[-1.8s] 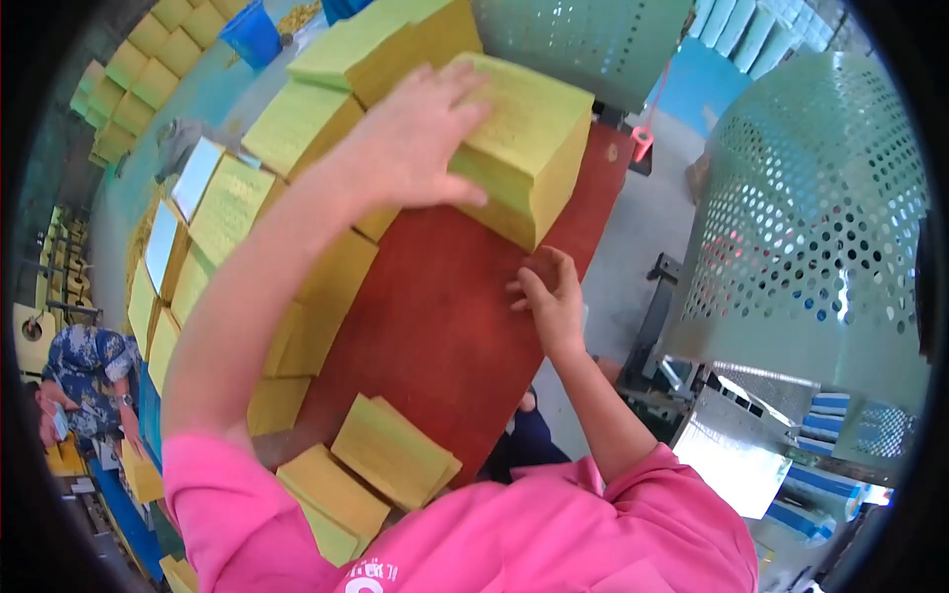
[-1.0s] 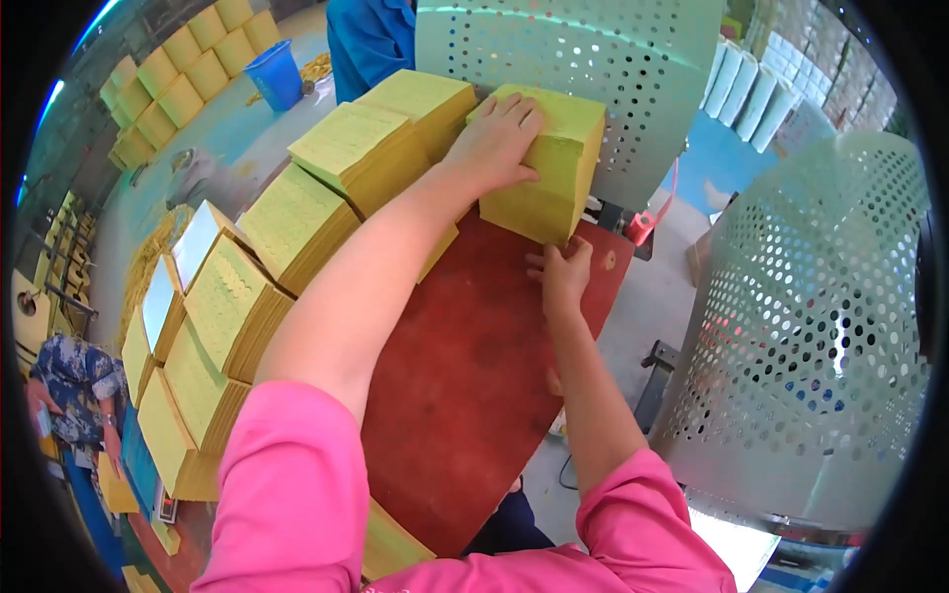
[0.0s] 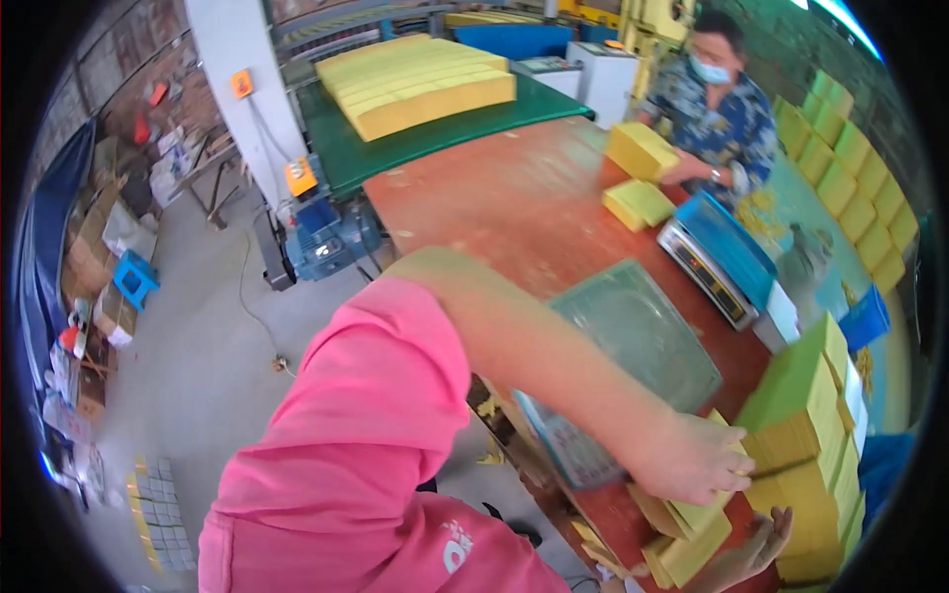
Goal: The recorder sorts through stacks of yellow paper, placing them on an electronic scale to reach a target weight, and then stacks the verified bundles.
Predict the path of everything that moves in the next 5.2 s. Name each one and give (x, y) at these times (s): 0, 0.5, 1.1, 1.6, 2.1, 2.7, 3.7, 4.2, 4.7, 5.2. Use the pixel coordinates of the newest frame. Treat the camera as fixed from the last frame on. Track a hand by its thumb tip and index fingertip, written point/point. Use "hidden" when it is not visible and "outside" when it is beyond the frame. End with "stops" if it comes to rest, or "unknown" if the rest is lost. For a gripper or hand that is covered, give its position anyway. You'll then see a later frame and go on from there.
left hand: (684, 497)/(704, 487) (403, 261)/(427, 238) (349, 141)/(351, 126) (299, 185)/(305, 172) (299, 198)/(304, 182) (297, 200)/(305, 189) (308, 198)/(315, 180) stops
right hand: (769, 532)/(780, 520) (482, 278)/(484, 257) (430, 186)/(424, 178) (351, 179)/(347, 169) (317, 196)/(309, 177) (312, 199)/(309, 183) (317, 197)/(321, 179) (314, 195)/(318, 176) stops

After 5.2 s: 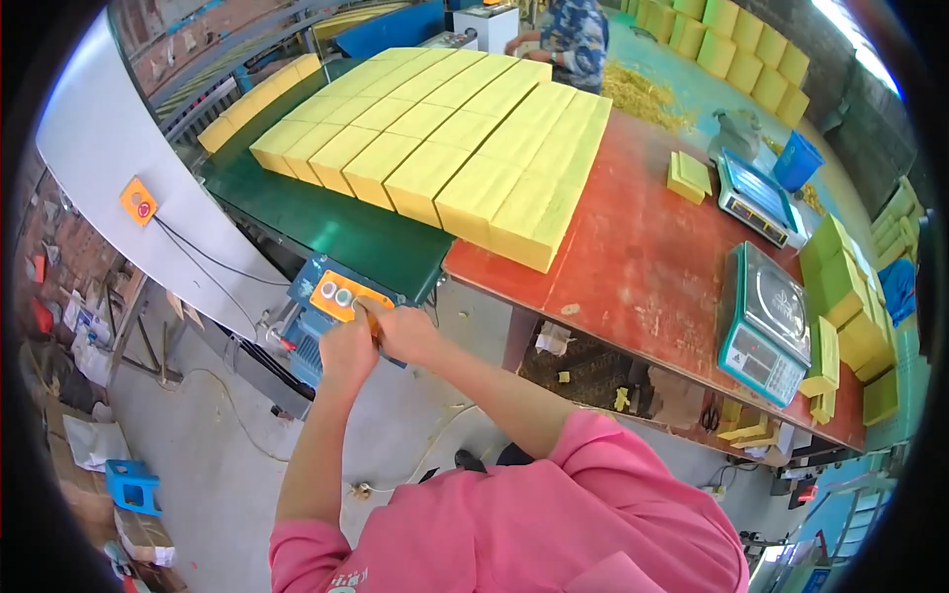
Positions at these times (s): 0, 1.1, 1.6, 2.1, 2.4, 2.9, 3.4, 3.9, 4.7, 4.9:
yellow paper stack: (526, 242) (526, 242) (585, 275) (598, 346) (636, 308) (787, 286) (793, 296) stops
yellow paper stack: hidden (605, 192) (605, 192) (605, 192) (605, 192) (605, 192) (605, 192) (615, 198) (628, 305) (622, 318)
left hand: (368, 335)/(356, 307) (424, 282)/(419, 249) (611, 278)/(604, 239) (630, 358)/(638, 306) (621, 302)/(620, 295) (794, 288)/(794, 284) (705, 249)/(687, 240) (616, 227)/(615, 188) (575, 331)/(568, 339) (567, 323)/(592, 330)
right hand: (377, 334)/(363, 300) (488, 271)/(484, 230) (626, 269)/(626, 249) (612, 396)/(602, 367) (688, 378)/(705, 328) (811, 308)/(827, 274) (811, 299)/(823, 268) (696, 254)/(697, 226) (652, 314)/(659, 322) (645, 327)/(654, 335)

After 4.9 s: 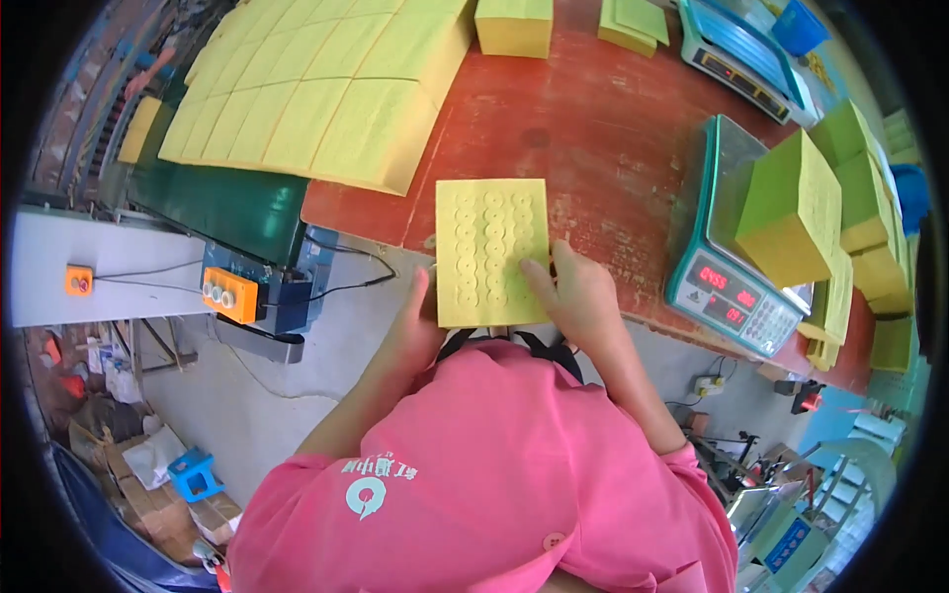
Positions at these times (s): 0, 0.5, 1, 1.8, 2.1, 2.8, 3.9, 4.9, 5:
yellow paper stack: (790, 208) (790, 208) (790, 208) (790, 208) (790, 208) (785, 213) (815, 246) (793, 223) (796, 235)
yellow paper stack: (492, 252) (471, 268) (756, 197) (847, 181) (845, 177) (828, 145) (833, 210) (828, 152) (831, 166)
left hand: (417, 269)/(467, 263) (426, 295)/(450, 284) (634, 167)/(654, 160) (849, 144)/(816, 136) (842, 141)/(815, 139) (795, 113)/(803, 126) (772, 239)/(769, 214) (829, 96)/(813, 108) (826, 103)/(810, 114)
right hand: (529, 263)/(556, 265) (549, 297)/(550, 297) (779, 269)/(758, 229) (848, 220)/(825, 207) (845, 220)/(823, 206) (837, 183)/(813, 168) (785, 348)/(778, 335) (826, 186)/(815, 163) (826, 200)/(816, 176)

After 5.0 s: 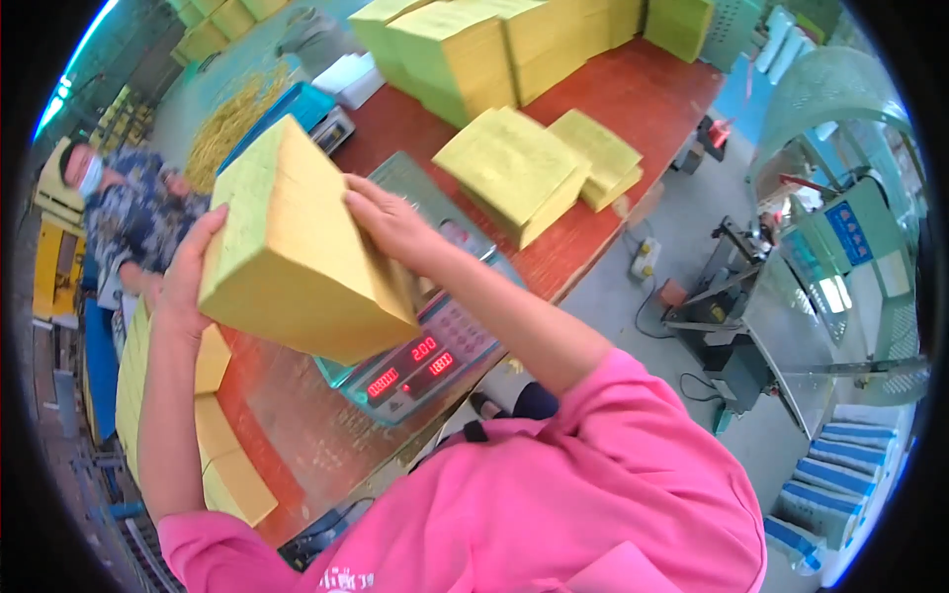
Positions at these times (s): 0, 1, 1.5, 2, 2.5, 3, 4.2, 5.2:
yellow paper stack: (348, 292) (495, 165) (636, 94) (654, 67) (679, 31) (662, 36) stops
yellow paper stack: (270, 230) (323, 144) (598, 48) (642, 19) outside (667, 8) stops
yellow paper stack: hidden hidden hidden hidden hidden (226, 505) (317, 513) (336, 276)
left hand: (217, 211)/(248, 207) (219, 178)/(256, 159) (622, 19)/(616, 36) (661, 4)/(645, 20) (687, 7)/(656, 8) (261, 325)/(252, 325) (336, 530)/(295, 518) (212, 426)/(198, 426)
right hand: (346, 196)/(338, 182) (579, 175)/(538, 161) (673, 77)/(658, 82) (673, 85)/(685, 73) (691, 84)/(694, 76) (512, 130)/(488, 125) (378, 522)/(363, 508) (319, 365)/(273, 345)

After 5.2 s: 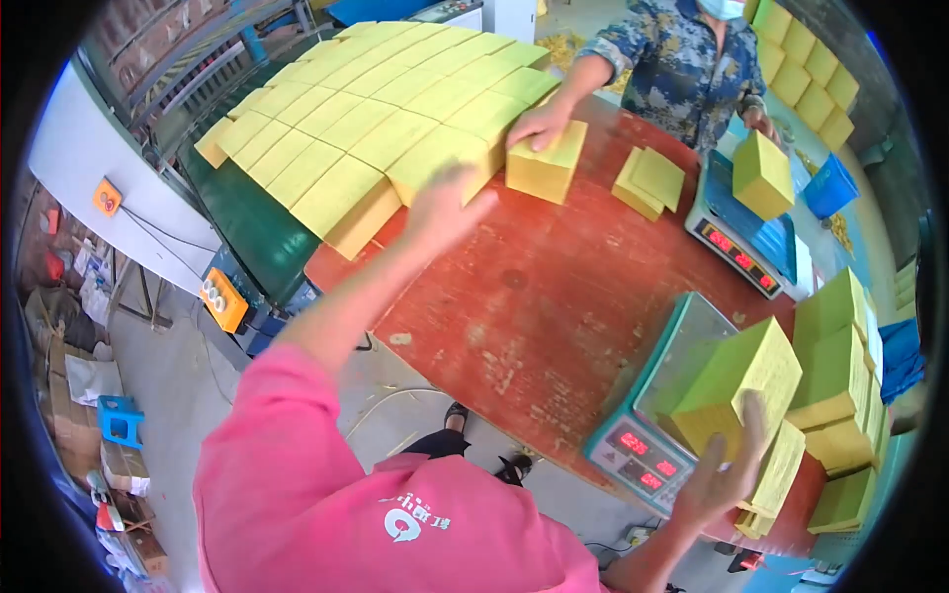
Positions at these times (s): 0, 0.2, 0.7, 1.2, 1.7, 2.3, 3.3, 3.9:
yellow paper stack: (442, 163) (445, 174) (468, 321) (449, 385) (562, 444) (825, 389) (792, 368) (781, 353)
left hand: (500, 208)/(483, 178) (468, 181)/(443, 135) (431, 345)/(481, 314) (405, 387)/(426, 380) (484, 444)/(513, 415) (850, 319)/(844, 315) (812, 334)/(797, 323) (771, 327)/(761, 304)
right hand: (709, 434)/(733, 397) (563, 388)/(562, 358) (518, 314)/(531, 285) (480, 411)/(498, 376) (637, 483)/(623, 444) (831, 428)/(823, 402) (789, 405)/(779, 390) (790, 394)/(784, 377)

